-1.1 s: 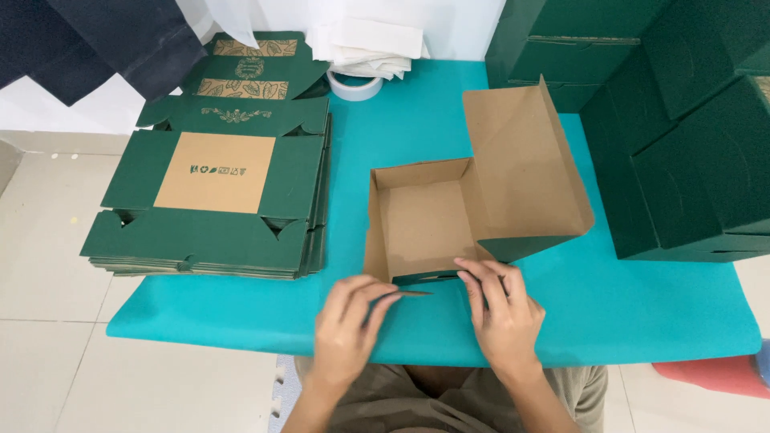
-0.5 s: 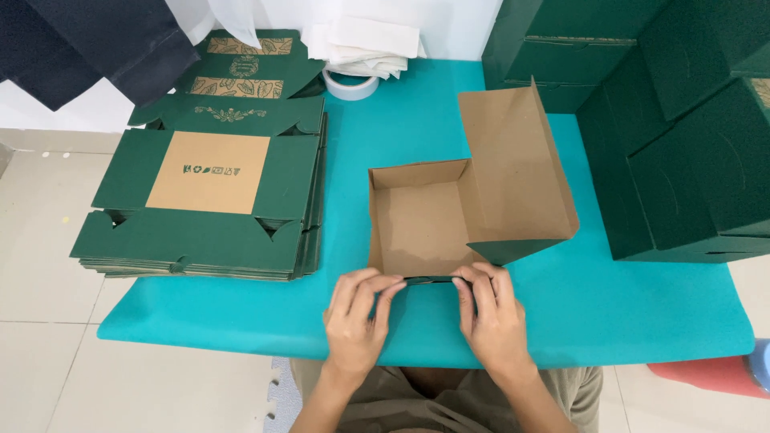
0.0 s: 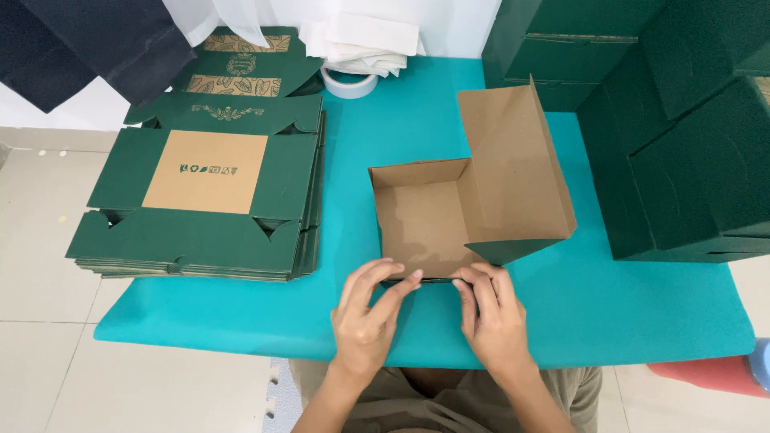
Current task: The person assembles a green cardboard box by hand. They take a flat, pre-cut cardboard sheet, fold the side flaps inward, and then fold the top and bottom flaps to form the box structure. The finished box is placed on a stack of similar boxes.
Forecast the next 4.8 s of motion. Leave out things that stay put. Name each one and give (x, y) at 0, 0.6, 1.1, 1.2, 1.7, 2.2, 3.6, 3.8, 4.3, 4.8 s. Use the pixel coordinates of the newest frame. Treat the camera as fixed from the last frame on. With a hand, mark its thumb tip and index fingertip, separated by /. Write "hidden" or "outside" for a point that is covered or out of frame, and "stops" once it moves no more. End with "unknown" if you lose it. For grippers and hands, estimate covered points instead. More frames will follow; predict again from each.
green cardboard box with leaf-patterned lid: (452, 214) (452, 208) (445, 228) (446, 237) (451, 235) (453, 242) (448, 263) stops
left hand: (411, 281)/(418, 275) (433, 286)/(428, 300) (382, 274)/(358, 225) (388, 290)/(375, 241) (364, 195)/(342, 149) (367, 190)/(369, 178) (369, 290)/(376, 248) stops
right hand: (461, 282)/(459, 276) (454, 281)/(456, 275) (498, 259)/(486, 252) (503, 256)/(506, 236) (550, 186)/(581, 128) (541, 200)/(543, 175) (534, 314)/(502, 256) (507, 289)/(502, 255) (511, 302)/(500, 255) (527, 308)/(504, 264)

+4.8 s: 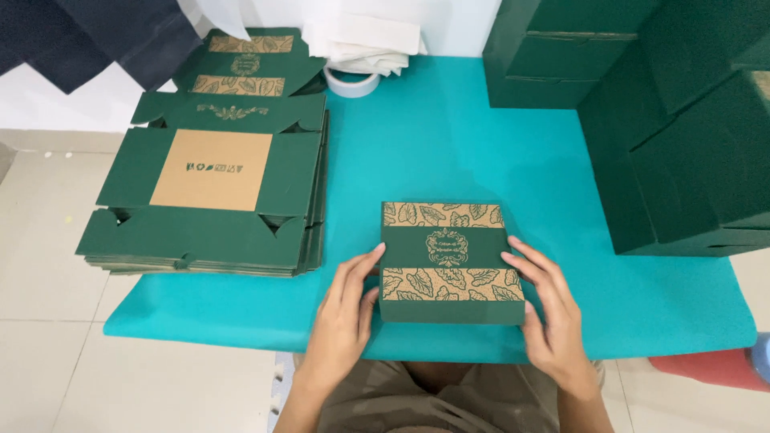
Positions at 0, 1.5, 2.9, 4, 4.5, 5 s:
green cardboard box with leaf-patterned lid: (449, 261) (446, 250) stops
left hand: (373, 288)/(381, 248) (384, 304)/(404, 279) (409, 311)/(404, 282) (392, 297)/(406, 301) (441, 248)/(439, 194) (425, 248)/(398, 198)
right hand: (529, 300)/(506, 258) (500, 303)/(492, 281) (487, 307)/(489, 282) (489, 297)/(487, 285) (449, 246)/(459, 193) (461, 246)/(482, 200)

